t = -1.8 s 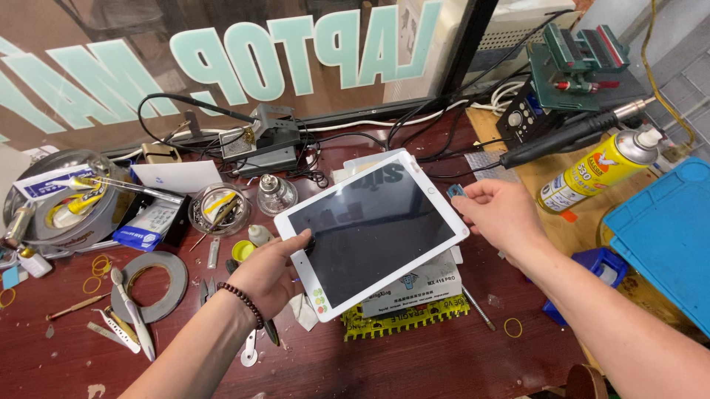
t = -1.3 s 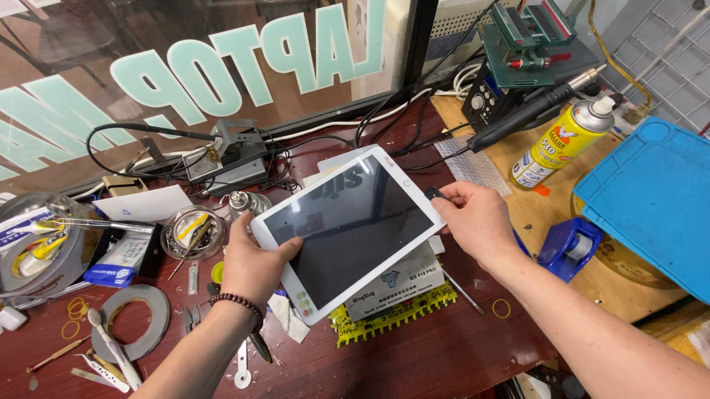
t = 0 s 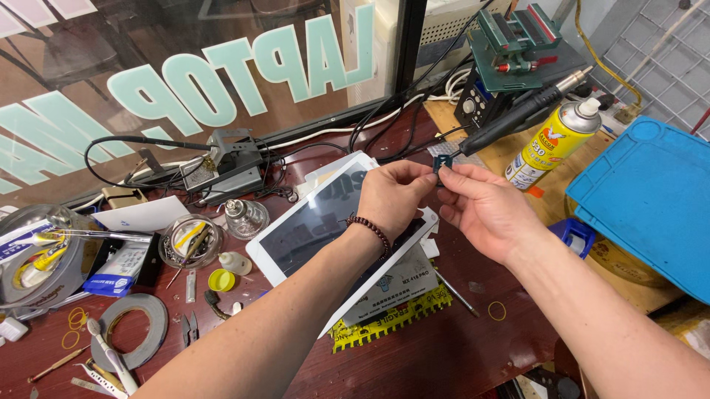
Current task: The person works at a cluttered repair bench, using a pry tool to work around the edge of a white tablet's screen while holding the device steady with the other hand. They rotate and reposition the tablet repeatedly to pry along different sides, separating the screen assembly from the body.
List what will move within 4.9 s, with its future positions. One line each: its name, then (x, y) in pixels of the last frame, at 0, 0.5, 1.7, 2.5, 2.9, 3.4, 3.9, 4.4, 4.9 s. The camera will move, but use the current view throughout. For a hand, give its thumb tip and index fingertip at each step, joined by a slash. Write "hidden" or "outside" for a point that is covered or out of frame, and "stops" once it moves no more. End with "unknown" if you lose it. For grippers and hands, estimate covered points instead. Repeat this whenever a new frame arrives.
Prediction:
small dark blue pry pick: (443, 164) (453, 177) (430, 199) (434, 202) (432, 202) (430, 201) (426, 200) (431, 200) (419, 190)
left hand: (435, 178)/(433, 180) (429, 167)/(422, 165) (402, 244)/(342, 176) (400, 242)/(344, 176) (398, 243)/(342, 176) (399, 243)/(343, 177) (400, 231)/(345, 171) (391, 195)/(337, 151) (388, 206)/(342, 162)
right hand: (449, 171)/(447, 170) (458, 183)/(457, 183) (432, 203)/(433, 199) (440, 206)/(437, 203) (438, 208)/(436, 204) (434, 206)/(433, 201) (432, 204)/(434, 200) (431, 208)/(437, 208) (422, 196)/(430, 200)

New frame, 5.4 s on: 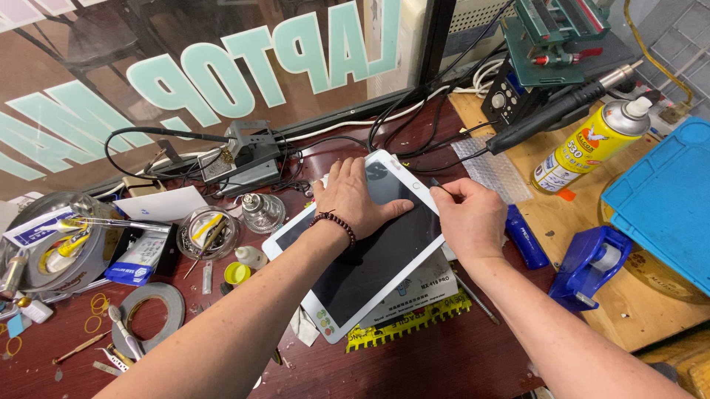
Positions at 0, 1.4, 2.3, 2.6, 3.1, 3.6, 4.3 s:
small dark blue pry pick: (434, 184) (430, 171) (279, 179) (239, 181) (241, 151) (461, 185) (459, 203)
left hand: (411, 210)/(361, 160) (411, 205)/(360, 161) (224, 215)/(226, 216) (211, 222)/(213, 225) (217, 217)/(221, 219) (394, 220)/(349, 166) (419, 235)/(369, 168)
right hand: (434, 190)/(441, 195) (435, 174)/(438, 180) (245, 175)/(246, 171) (247, 181)/(248, 176) (246, 154)/(251, 153) (466, 190)/(469, 191) (466, 212)/(465, 213)

